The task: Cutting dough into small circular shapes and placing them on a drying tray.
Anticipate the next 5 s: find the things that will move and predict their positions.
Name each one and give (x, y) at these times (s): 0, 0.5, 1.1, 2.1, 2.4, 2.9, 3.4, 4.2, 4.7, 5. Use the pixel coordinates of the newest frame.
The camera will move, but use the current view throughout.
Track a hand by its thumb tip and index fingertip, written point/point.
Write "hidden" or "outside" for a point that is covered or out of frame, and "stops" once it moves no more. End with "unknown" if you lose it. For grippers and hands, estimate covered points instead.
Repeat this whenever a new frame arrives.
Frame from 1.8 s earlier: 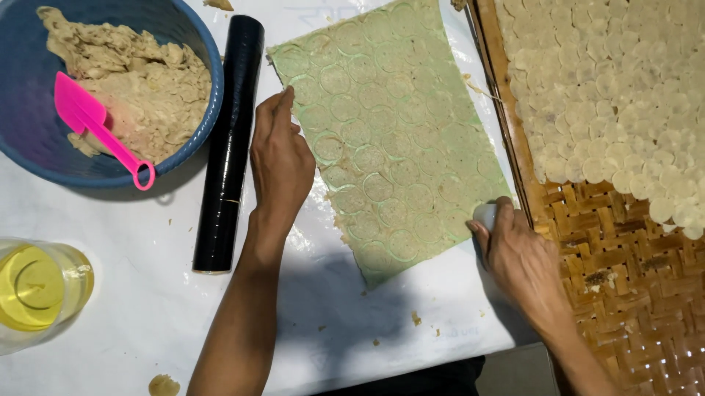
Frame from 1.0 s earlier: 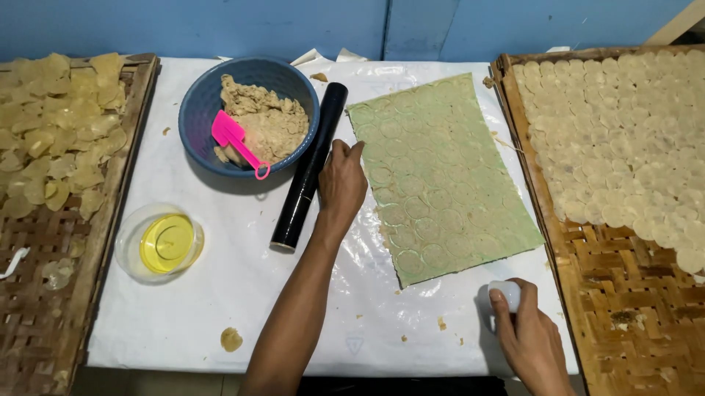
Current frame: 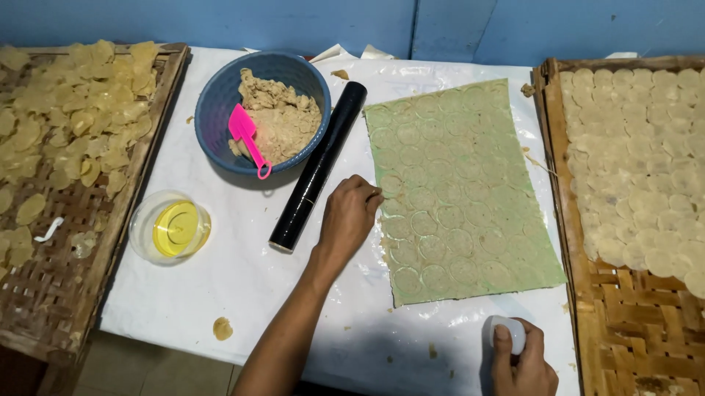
green sheet with stamped dough: (459, 192) (459, 192) (459, 192) (459, 192) (459, 192) (459, 192) (459, 192) (451, 193) (439, 217) (429, 229)
small white round cutter: (507, 334) (521, 344) (525, 343) (527, 338) (527, 339) (525, 332) (518, 333) (494, 330) (485, 334) (533, 310)
dough scrap: (380, 198) (390, 225) (396, 252) (410, 277) (410, 294) (294, 150) hidden hidden hidden hidden
left hand: (377, 200)/(378, 194) (389, 220)/(390, 220) (391, 248)/(390, 250) (396, 271)/(401, 269) (409, 295)/(404, 280) (281, 164)/(286, 148) (251, 112)/(270, 100) (381, 130)/(366, 129) (378, 199)/(390, 176) (363, 222)/(384, 210)
right hand: (502, 332)/(512, 329) (514, 335)/(525, 328) (512, 334)/(526, 327) (511, 326)/(526, 320) (511, 327)/(524, 321) (516, 326)/(527, 321) (508, 327)/(521, 322) (486, 331)/(499, 319) (489, 334)/(488, 322) (543, 316)/(544, 299)

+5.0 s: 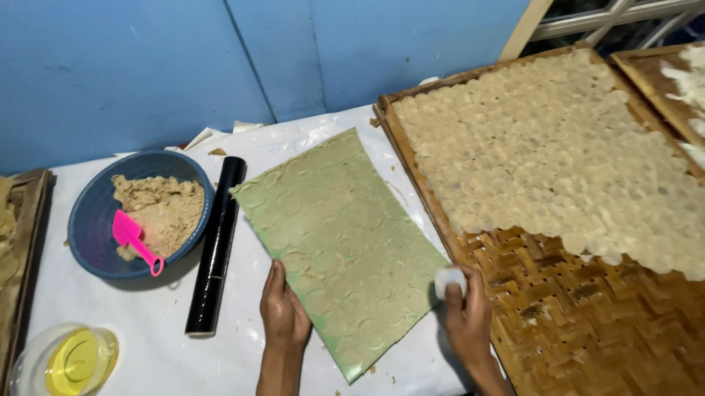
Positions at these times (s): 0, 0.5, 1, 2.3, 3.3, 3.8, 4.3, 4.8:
green sheet with stamped dough: (344, 247) (367, 259) (388, 269) (575, 310) (578, 318) (572, 317) (578, 323) (584, 323)
small white round cutter: (449, 283) (410, 196) hidden (399, 212) stops
thin dough circle: hidden hidden hidden (540, 266) (553, 269) outside outside outside
right hand: (451, 284)/(450, 270) (407, 209)/(414, 184) (548, 293)/(552, 262) (559, 273)/(560, 256) (552, 275)/(553, 267) outside outside outside

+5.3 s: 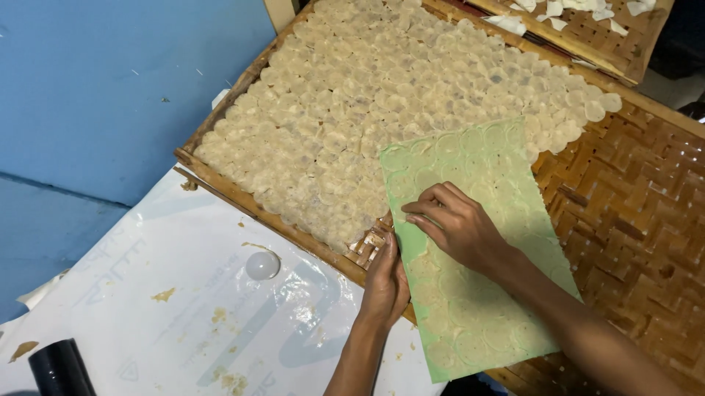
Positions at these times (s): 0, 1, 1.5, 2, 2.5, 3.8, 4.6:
thin dough circle: (405, 213) (451, 178) (565, 147) (592, 126) (588, 130) (588, 130) hidden
thin dough circle: hidden hidden (428, 207) (428, 207) (428, 207) (441, 211) (582, 144)
right hand: (412, 214)/(406, 211) (467, 177)/(462, 169) (579, 146)/(579, 146) (601, 126)/(602, 120) (529, 162)/(532, 150) (441, 210)/(437, 205) (589, 143)/(592, 135)

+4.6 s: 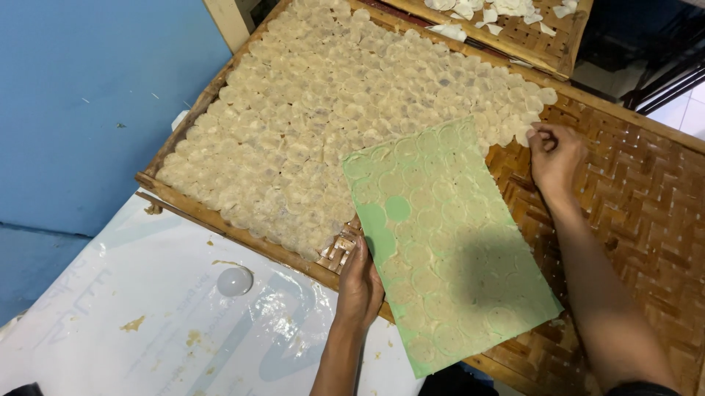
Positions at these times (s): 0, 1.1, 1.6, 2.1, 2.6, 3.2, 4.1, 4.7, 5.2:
thin dough circle: (366, 191) (366, 191) (370, 192) (404, 196) (487, 147) (492, 143) (491, 147) (491, 147) hidden
thin dough circle: (389, 185) (389, 185) (389, 185) (389, 185) (389, 185) (389, 185) (391, 186) (397, 192) (494, 170)
right hand: (532, 135)/(534, 128) (377, 195)/(363, 181) (373, 192)/(369, 187) (413, 194)/(408, 187) (496, 148)/(496, 141) (497, 144)/(505, 132) (399, 190)/(400, 180) (409, 191)/(407, 181) (503, 166)/(504, 161)

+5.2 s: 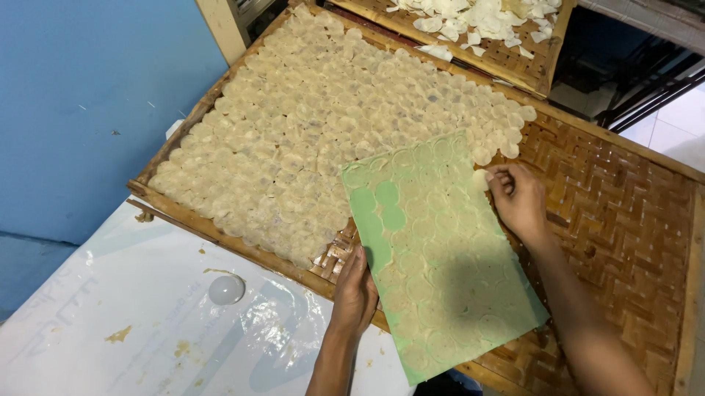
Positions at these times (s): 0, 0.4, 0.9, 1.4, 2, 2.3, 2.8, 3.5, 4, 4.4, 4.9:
thin dough circle: (481, 180) (507, 152) (497, 154) (497, 154) (497, 154) (497, 154) hidden hidden hidden hidden hidden
thin dough circle: (409, 181) (409, 181) (409, 181) (409, 181) (413, 186) (440, 191) (492, 163) (491, 167) (491, 167) (491, 167) hidden
thin dough circle: hidden hidden hidden hidden hidden (425, 158) (425, 158) (425, 158) (425, 161) (429, 159) (485, 179)
right hand: (490, 177)/(490, 172) (507, 152)/(509, 148) (453, 175)/(452, 162) (413, 190)/(410, 180) (416, 191)/(416, 184) (448, 193)/(448, 186) (498, 164)/(503, 155) (437, 170)/(437, 151) (427, 162)/(432, 160) (428, 164)/(431, 158) (492, 178)/(493, 176)

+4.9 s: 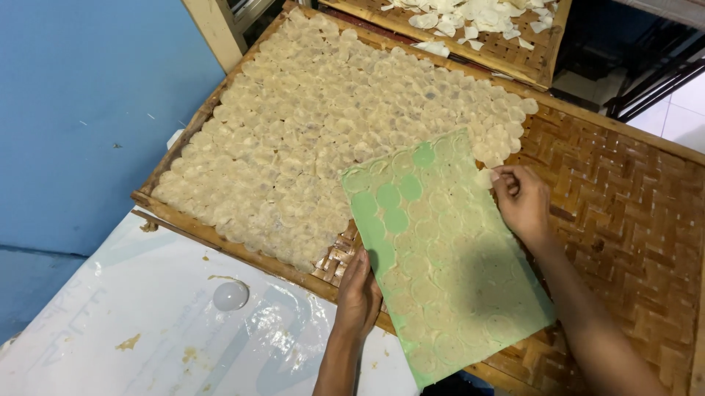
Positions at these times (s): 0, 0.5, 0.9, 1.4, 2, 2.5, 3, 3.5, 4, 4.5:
thin dough circle: (487, 178) (531, 122) stops
right hand: (495, 176)/(497, 174) (539, 120)/(539, 119) (534, 117)/(540, 113) (417, 173)/(416, 159) (411, 172)/(424, 158) (416, 169)/(416, 150) (431, 163)/(435, 148) (444, 166)/(445, 148) (458, 165)/(459, 142) (435, 170)/(433, 154)

